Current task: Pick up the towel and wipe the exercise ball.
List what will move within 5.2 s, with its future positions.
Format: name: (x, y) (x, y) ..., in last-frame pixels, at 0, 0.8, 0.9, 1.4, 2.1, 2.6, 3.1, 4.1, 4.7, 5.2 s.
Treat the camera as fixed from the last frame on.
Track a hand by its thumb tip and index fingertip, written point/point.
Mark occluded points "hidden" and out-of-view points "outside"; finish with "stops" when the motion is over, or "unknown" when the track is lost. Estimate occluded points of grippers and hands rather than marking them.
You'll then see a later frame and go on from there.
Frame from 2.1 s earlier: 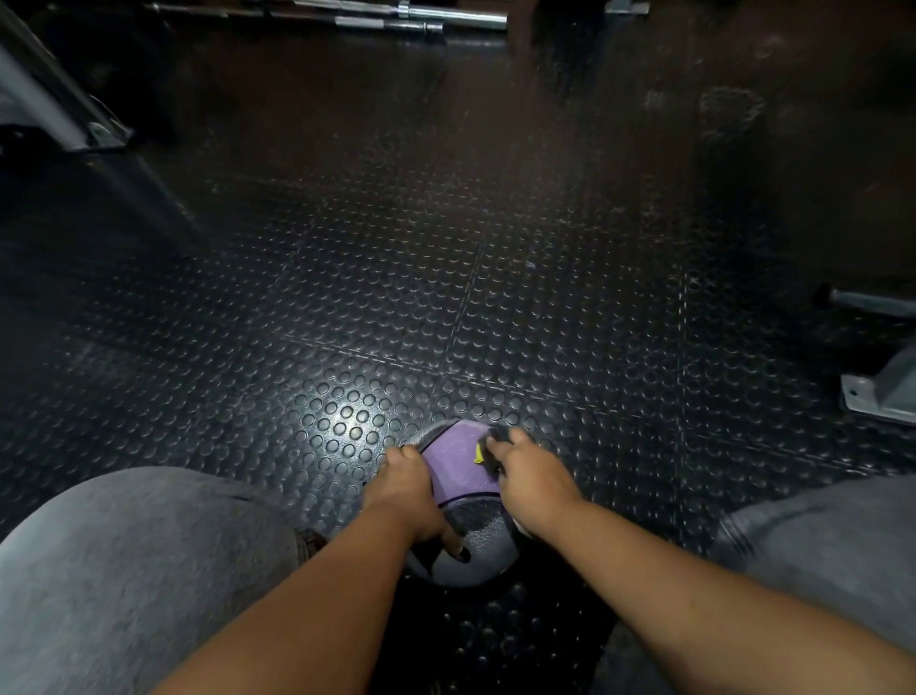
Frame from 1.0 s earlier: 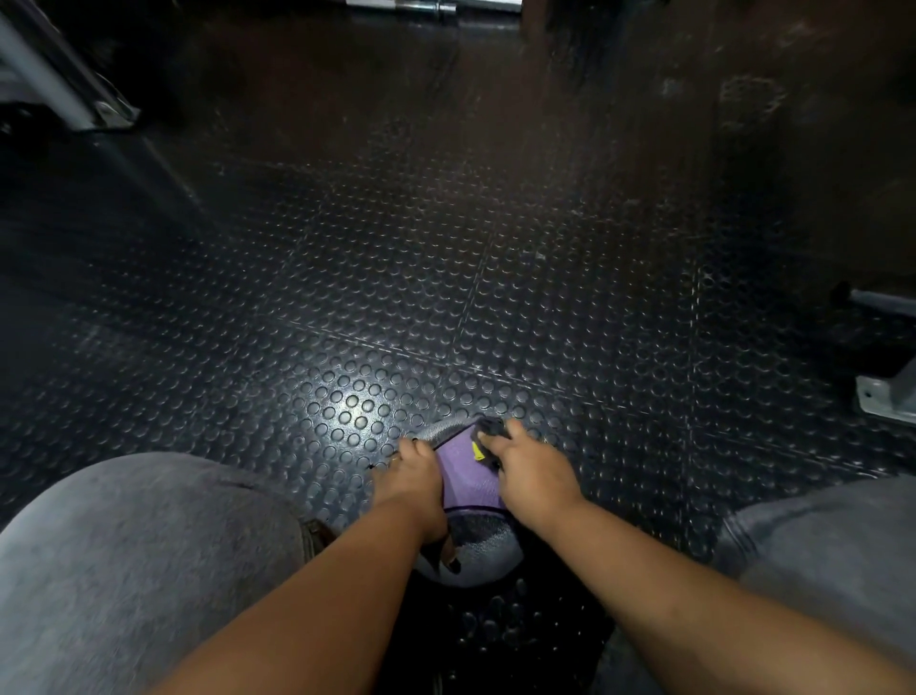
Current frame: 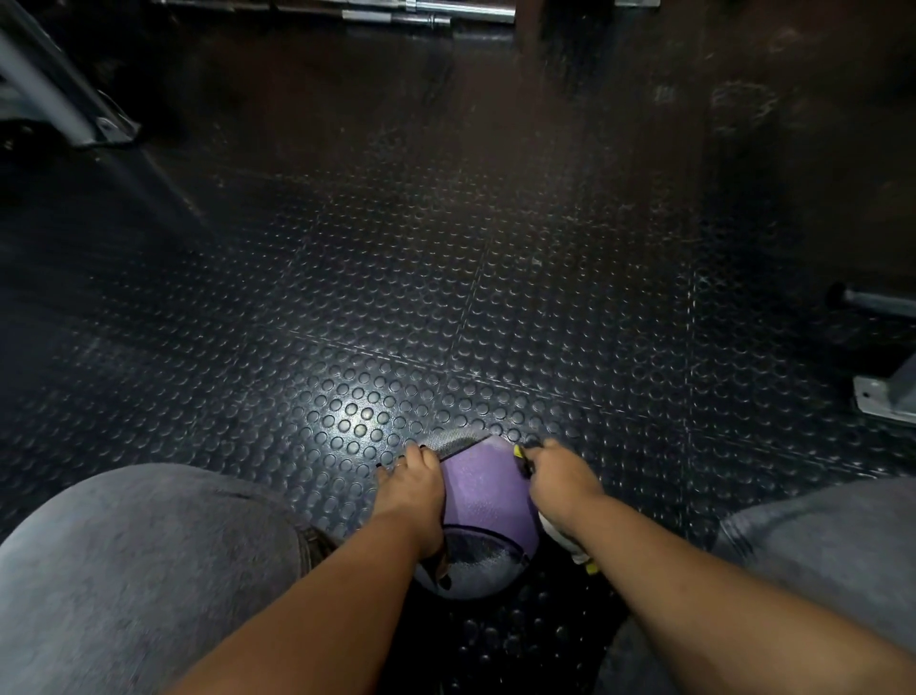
purple and gray medicine ball: (469, 512) (478, 515) (478, 516) (476, 509) (486, 513) (488, 516) (486, 509) (488, 515) stops
gray and yellow towel: (550, 514) (548, 504) (560, 518) (506, 458) (558, 488) (545, 469) (562, 492) (529, 462) (569, 487) (561, 486)
left hand: (430, 548)/(425, 460) (448, 553)/(444, 452) (450, 553)/(448, 449) (464, 550)/(448, 450) (480, 553)/(465, 456) (480, 562)/(477, 444) (473, 538)/(477, 442) (476, 546)/(483, 437) (472, 551)/(487, 440) (477, 562)/(497, 445)
right hand: (541, 473)/(519, 456) (545, 464)/(523, 443) (548, 468)/(531, 450) (519, 458)/(490, 429) (543, 452)/(518, 437) (549, 450)/(518, 428) (548, 449)/(521, 429) (538, 458)/(519, 443) (549, 451)/(538, 456) (562, 462)/(545, 453)

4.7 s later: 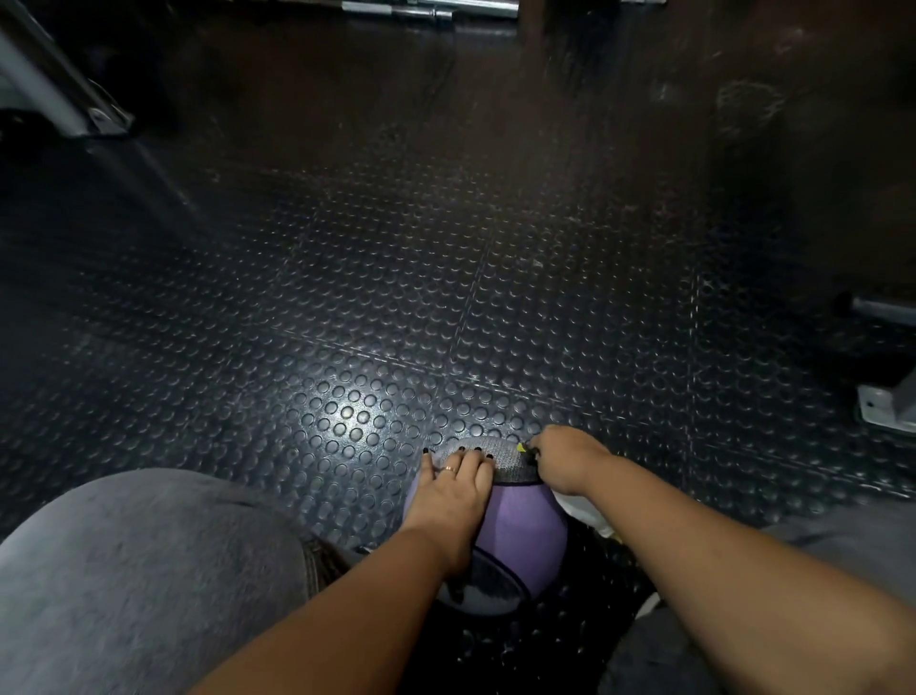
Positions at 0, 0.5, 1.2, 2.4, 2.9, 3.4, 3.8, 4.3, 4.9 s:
purple and gray medicine ball: (487, 527) (489, 528) (484, 528) (486, 517) stops
gray and yellow towel: (570, 499) (561, 497) (517, 467) (583, 543) (563, 542) (577, 524) (577, 519) (547, 479) (566, 512)
left hand: (469, 564)/(485, 450) (474, 576)/(496, 455) (466, 568)/(488, 456) (412, 522)/(423, 517) (420, 499)/(424, 493) (443, 509)/(432, 501) (433, 506)/(430, 499) (420, 507)/(425, 493) (454, 530)/(436, 472)
right hand: (549, 461)/(538, 466) (563, 473)/(544, 462) (540, 470)/(518, 452) (566, 486)/(556, 485) (544, 491)/(527, 452) (561, 474)/(531, 442) (559, 466)/(538, 443) (560, 466)/(532, 433) (542, 459)/(518, 434)

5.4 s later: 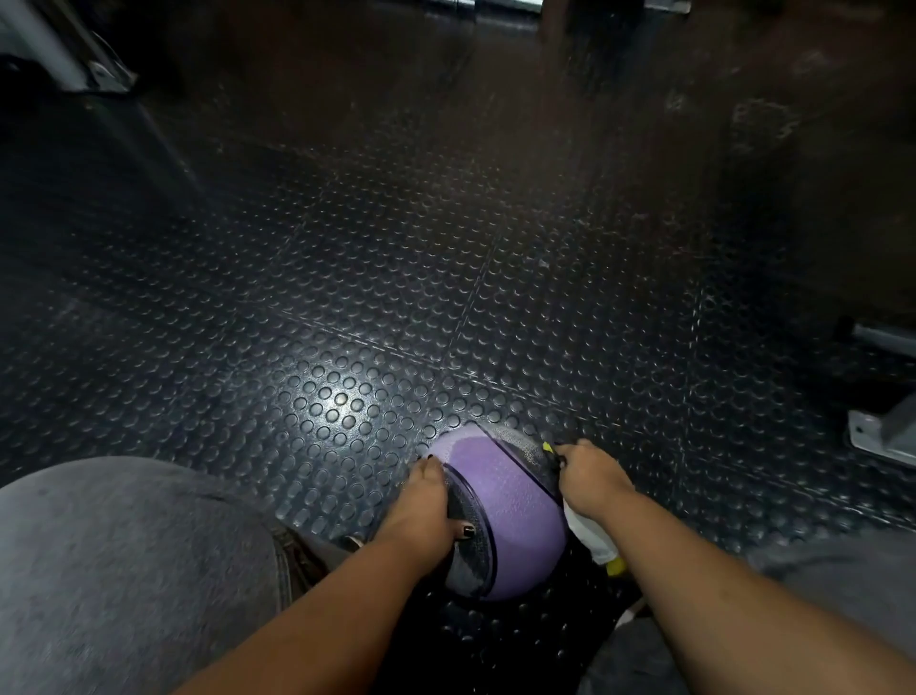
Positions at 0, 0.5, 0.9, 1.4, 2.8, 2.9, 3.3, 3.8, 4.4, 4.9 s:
gray and yellow towel: (582, 522) (519, 464) (582, 524) (527, 460) (566, 523) (551, 512) (543, 466) (533, 483) (573, 513) (524, 461)
left hand: (461, 525)/(431, 452) (445, 515)/(432, 458) (460, 517)/(435, 445) (448, 515)/(438, 458) (436, 512)/(434, 455) (434, 510)/(432, 459) (442, 518)/(437, 468) (446, 514)/(442, 456) (440, 523)/(445, 453) (445, 518)/(450, 441)
right hand: (569, 465)/(551, 453) (540, 468)/(511, 430) (575, 472)/(552, 453) (552, 463)/(519, 427) (554, 465)/(537, 445) (538, 458)/(516, 426) (566, 479)/(541, 433) (538, 466)/(523, 444) (575, 466)/(553, 451) (531, 462)/(512, 441)

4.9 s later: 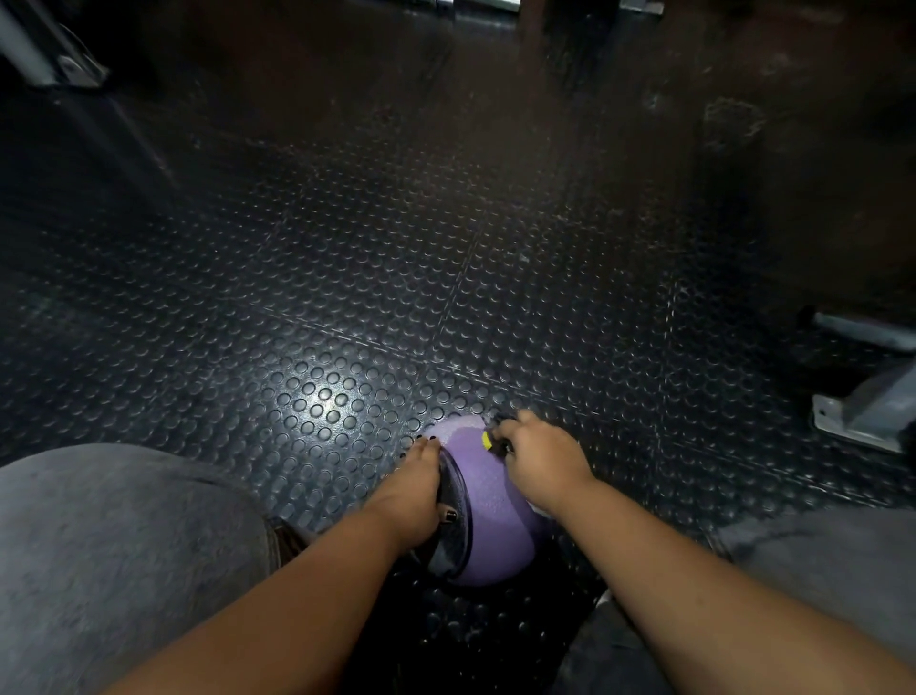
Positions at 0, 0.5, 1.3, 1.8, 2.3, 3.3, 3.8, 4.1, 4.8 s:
purple and gray medicine ball: (481, 500) (486, 505) (490, 506) (479, 503) (498, 507) (487, 502) (468, 495) (468, 490) (448, 515)
gray and yellow towel: (505, 449) (569, 505) (560, 491) (517, 466) (568, 493) (555, 483) (566, 480) (551, 502) (568, 501)
left hand: (430, 506)/(433, 431) (433, 506)/(442, 430) (439, 523)/(447, 434) (431, 511)/(431, 433) (445, 529)/(455, 438) (438, 499)/(448, 432) (394, 481)/(405, 445) (420, 444)/(413, 453) (482, 506)/(400, 472)
right hand: (512, 449)/(494, 430) (560, 455)/(540, 446) (562, 450)/(542, 443) (525, 449)/(502, 440) (559, 449)/(540, 446) (543, 435)/(521, 427) (543, 424)/(518, 406) (530, 449)/(516, 438) (541, 454)/(516, 441)

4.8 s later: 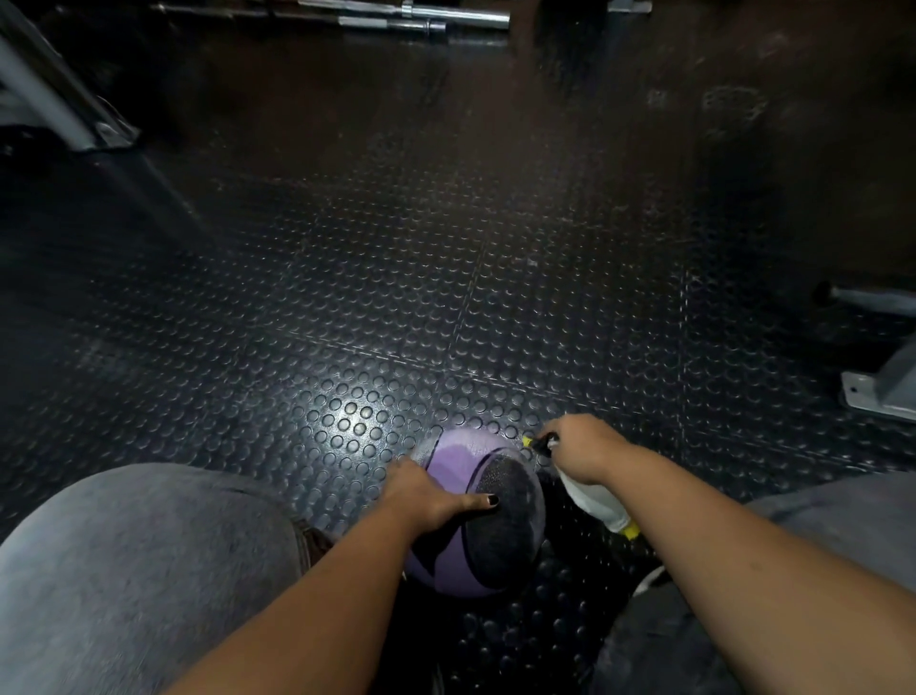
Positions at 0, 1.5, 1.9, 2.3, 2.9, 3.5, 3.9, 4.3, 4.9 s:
gray and yellow towel: (588, 492) (554, 503) (513, 454) (549, 500) (575, 510) (565, 500) (524, 477) (566, 503) (546, 487)
left hand: (502, 499)/(424, 475) (502, 514)/(416, 455) (507, 520)/(414, 451) (511, 513)/(426, 450) (520, 520)/(441, 455) (512, 516)/(431, 452) (509, 505)/(427, 448) (522, 517)/(442, 452) (522, 528)/(449, 453)
right hand: (558, 447)/(533, 437) (536, 466)/(517, 454) (529, 461)/(496, 443) (532, 461)/(504, 446) (554, 468)/(529, 460) (546, 467)/(523, 454) (518, 460)/(480, 440) (548, 460)/(517, 442) (540, 455)/(509, 438)

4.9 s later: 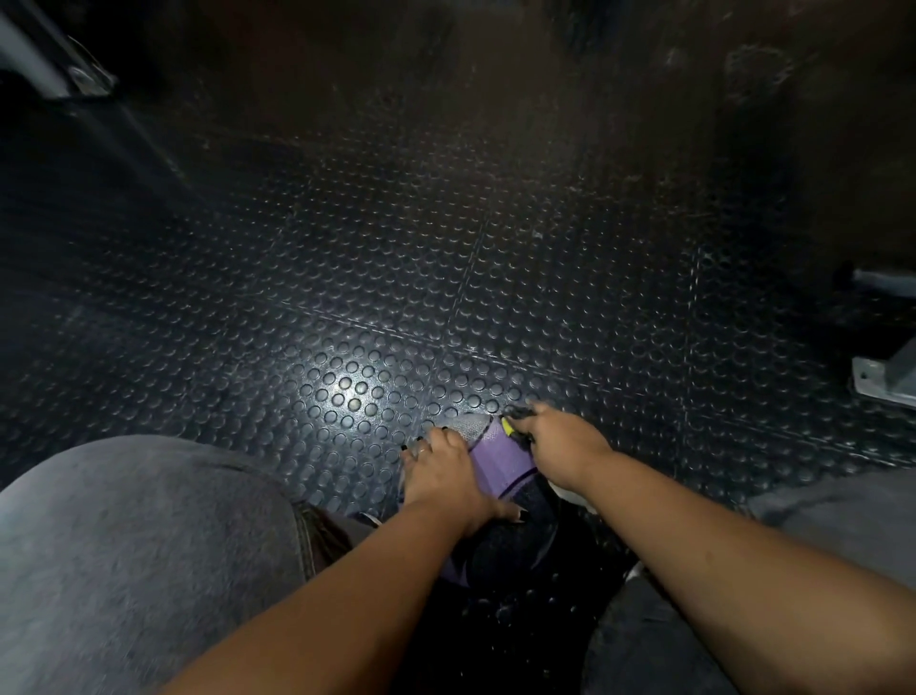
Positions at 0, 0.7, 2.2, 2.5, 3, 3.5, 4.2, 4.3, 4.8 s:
gray and yellow towel: (547, 471) (514, 440) (553, 472) (534, 463) (570, 484) (549, 473) (567, 482) (560, 482) (558, 465)
left hand: (521, 514)/(447, 434) (520, 509)/(453, 435) (524, 505)/(460, 430) (522, 516)/(461, 432) (520, 549)/(473, 447) (525, 525)/(463, 433) (541, 518)/(483, 429) (541, 516)/(480, 424) (523, 521)/(455, 433)
right hand: (541, 439)/(510, 420) (523, 436)/(489, 417) (533, 436)/(495, 414) (538, 440)/(486, 421) (552, 446)/(520, 428) (543, 441)/(507, 422) (536, 438)/(502, 421) (538, 442)/(504, 420) (554, 442)/(525, 416)

